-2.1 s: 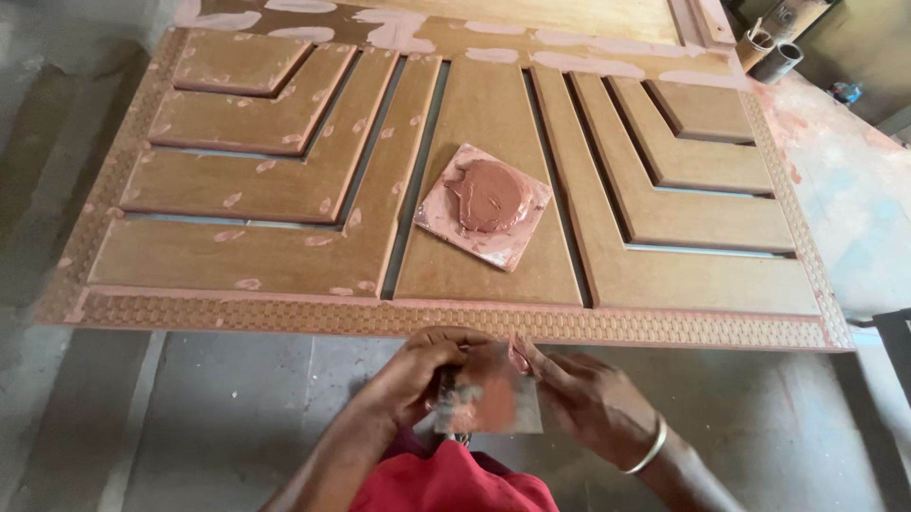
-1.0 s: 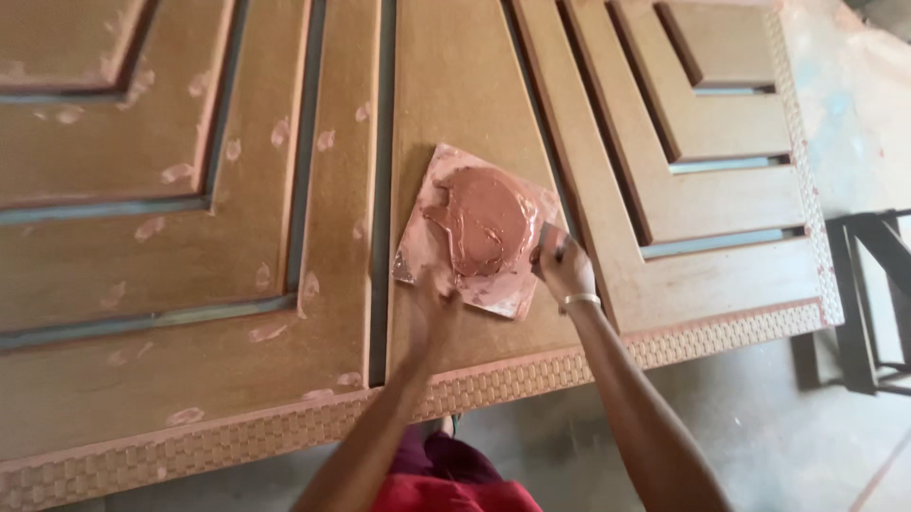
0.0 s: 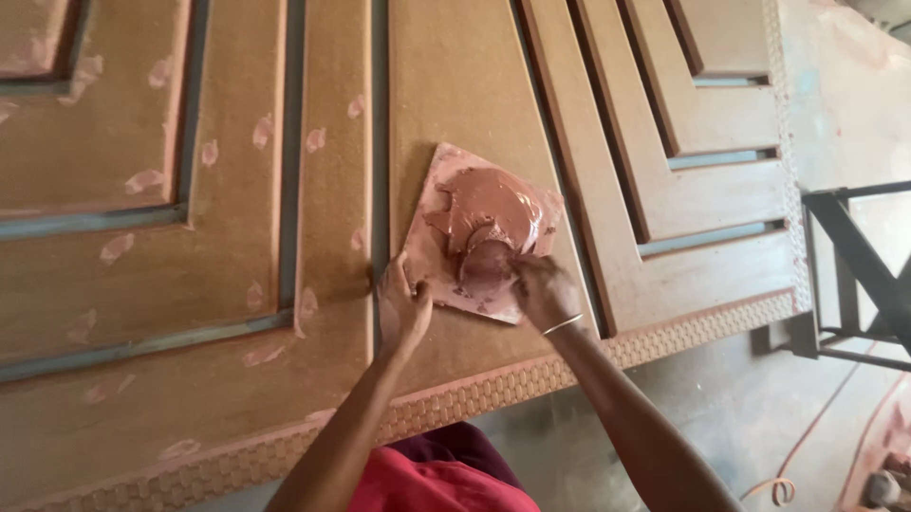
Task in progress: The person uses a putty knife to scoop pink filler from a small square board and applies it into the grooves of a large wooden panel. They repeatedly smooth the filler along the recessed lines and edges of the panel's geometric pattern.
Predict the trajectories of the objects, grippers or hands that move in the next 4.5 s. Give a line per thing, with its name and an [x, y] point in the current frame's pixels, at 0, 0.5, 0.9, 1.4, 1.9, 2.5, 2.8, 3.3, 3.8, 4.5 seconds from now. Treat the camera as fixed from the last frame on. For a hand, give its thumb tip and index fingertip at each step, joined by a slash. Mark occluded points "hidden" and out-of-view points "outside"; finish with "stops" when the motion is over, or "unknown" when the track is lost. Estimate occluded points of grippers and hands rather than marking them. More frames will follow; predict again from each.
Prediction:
small square board with pink filler: [481, 232] [481, 232] [480, 235] [501, 241] [494, 253] outside outside outside outside outside
flat metal putty knife: [494, 267] [467, 254] [474, 294] [510, 300] [501, 328] [110, 360] outside [8, 439] [112, 350] [484, 283]
left hand: [422, 281]/[404, 252] [405, 278]/[394, 253] [424, 272]/[393, 247] [449, 271]/[444, 278] [447, 302]/[459, 299] [38, 440]/[70, 401] [12, 447]/[39, 417] outside/[39, 410] outside [453, 321]/[465, 310]
right hand: [509, 283]/[500, 270] [470, 276]/[462, 264] [479, 303]/[470, 292] [519, 313]/[518, 297] [525, 328]/[503, 319] [129, 349]/[105, 340] outside [43, 448]/[6, 450] [114, 339]/[106, 332] [550, 246]/[495, 247]

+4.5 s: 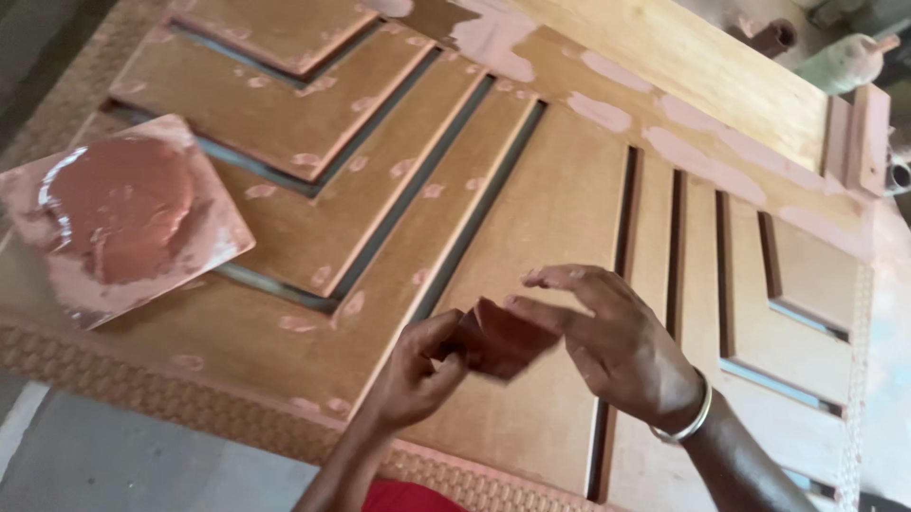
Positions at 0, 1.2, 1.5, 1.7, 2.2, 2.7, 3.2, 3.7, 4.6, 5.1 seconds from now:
flat metal putty knife: [501, 338] [470, 218] [474, 198] [477, 202] [444, 208] [422, 217] [410, 233] [415, 268] [386, 264] [379, 264]
left hand: [461, 357]/[475, 352] [444, 209]/[462, 198] [451, 193]/[468, 178] [451, 200]/[468, 182] [417, 206]/[432, 190] [397, 215]/[412, 193] [385, 229]/[406, 213] [403, 252]/[425, 244] [362, 255]/[379, 235] [351, 257]/[369, 237]
right hand: [568, 321]/[526, 296] [524, 220]/[507, 220] [555, 119]/[545, 108] [563, 113]/[552, 104] [544, 170]/[531, 148] [527, 190]/[510, 177] [522, 236]/[508, 211] [459, 269]/[425, 236] [502, 235]/[492, 219] [475, 313]/[474, 279]

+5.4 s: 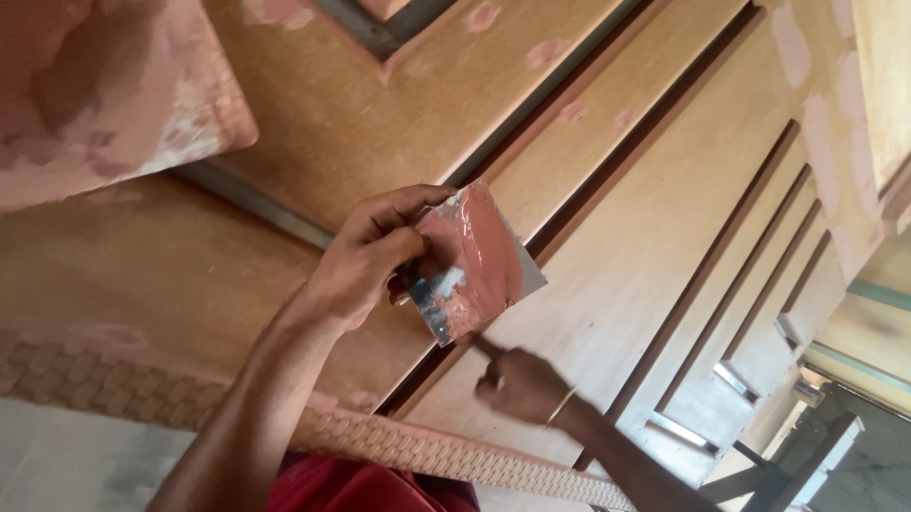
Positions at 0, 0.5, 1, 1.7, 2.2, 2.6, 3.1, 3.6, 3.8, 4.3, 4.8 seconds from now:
flat metal putty knife: [471, 262] [446, 302] [369, 350] [353, 387] outside outside [293, 480] [289, 487] [292, 483] [324, 492] outside
left hand: [419, 237]/[454, 200] [398, 283]/[423, 243] [313, 350]/[334, 298] [301, 385]/[319, 335] [386, 509]/[423, 480] outside/[381, 477] [248, 460]/[280, 418] [252, 460]/[291, 421] [258, 460]/[303, 422] [294, 466]/[335, 434] outside/[445, 499]
right hand: [479, 387]/[469, 332] [543, 324]/[536, 283] [414, 466]/[403, 395] [432, 477]/[404, 412] outside/[453, 483] outside [379, 459]/[379, 413] [389, 459]/[372, 418] [399, 460]/[377, 417] [466, 495]/[453, 446] outside/[516, 473]

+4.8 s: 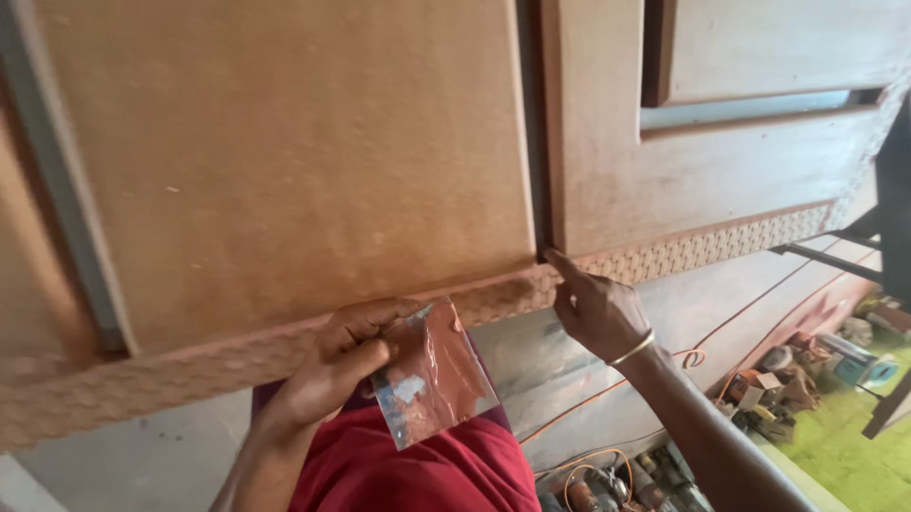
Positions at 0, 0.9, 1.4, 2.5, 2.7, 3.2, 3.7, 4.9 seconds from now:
flat metal putty knife: [431, 374] [478, 328] [482, 326] [473, 152] [480, 122] [444, 126] [411, 113] [250, 111]
left hand: [389, 350]/[425, 317] [440, 309]/[466, 291] [445, 313]/[470, 274] [460, 106]/[474, 89] [469, 72]/[492, 53] [438, 68]/[453, 61] [411, 61]/[423, 45] [204, 29]/[260, 8]
right hand: [559, 289]/[550, 243] [550, 258]/[532, 223] [553, 269]/[533, 238] [524, 264]/[520, 217] [460, 244]/[507, 210] [487, 227]/[542, 206] [507, 195]/[533, 149] [405, 63]/[488, 32]

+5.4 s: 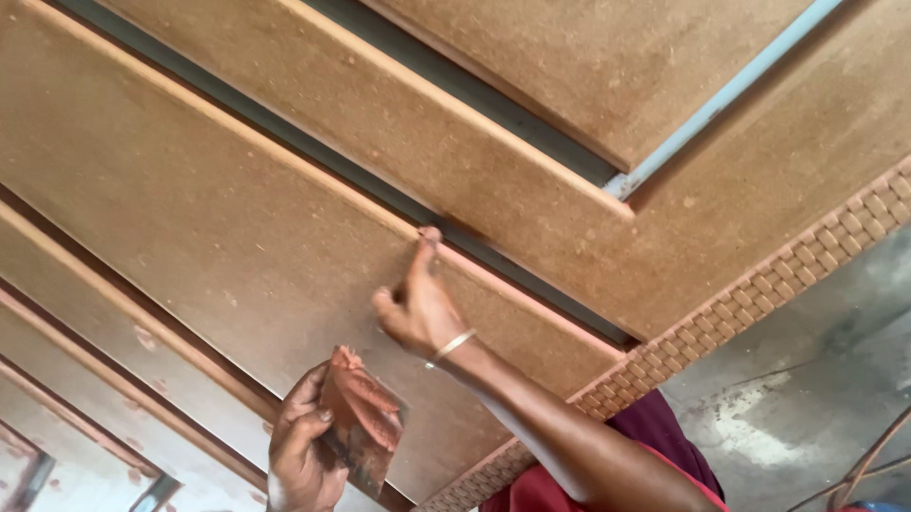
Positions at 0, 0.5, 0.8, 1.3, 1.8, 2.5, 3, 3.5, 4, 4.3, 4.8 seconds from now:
flat metal putty knife: [362, 420] [328, 411] [327, 425] [313, 427] [313, 409] [309, 420] [346, 448] [376, 461] [222, 450] [204, 461] [201, 445]
left hand: [323, 417]/[342, 362] [281, 413]/[299, 348] [282, 427]/[297, 362] [286, 431]/[291, 374] [278, 426]/[286, 374] [300, 410]/[305, 371] [307, 450]/[312, 406] [344, 467]/[348, 427] [185, 470]/[180, 423] [178, 468]/[171, 423] [178, 445]/[180, 402]
right hand: [387, 293]/[450, 236] [329, 247]/[367, 176] [305, 253]/[336, 162] [116, 143]/[198, 75] [103, 108]/[106, 14] outside [343, 382]/[267, 433] [400, 467]/[356, 478] [63, 291]/[51, 245] outside [27, 222]/[42, 186]

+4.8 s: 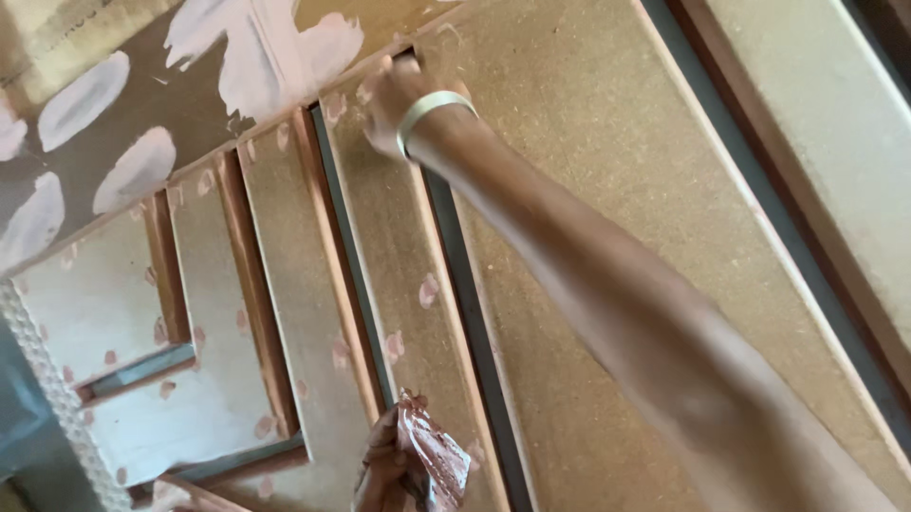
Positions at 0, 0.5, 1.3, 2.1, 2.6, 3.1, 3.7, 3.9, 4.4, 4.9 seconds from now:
flat metal putty knife: [433, 454] [342, 403] [297, 234] [413, 322] [383, 414] [372, 496] outside outside outside outside
left hand: [407, 440]/[421, 389] [308, 402]/[318, 345] [247, 234]/[265, 153] [379, 342]/[404, 272] [354, 437]/[373, 352] [344, 506]/[364, 426] outside outside outside outside
right hand: [392, 136]/[415, 111] [358, 131]/[386, 88] [380, 153]/[400, 100] [442, 374]/[464, 325] [467, 390]/[483, 323] outside outside outside outside outside

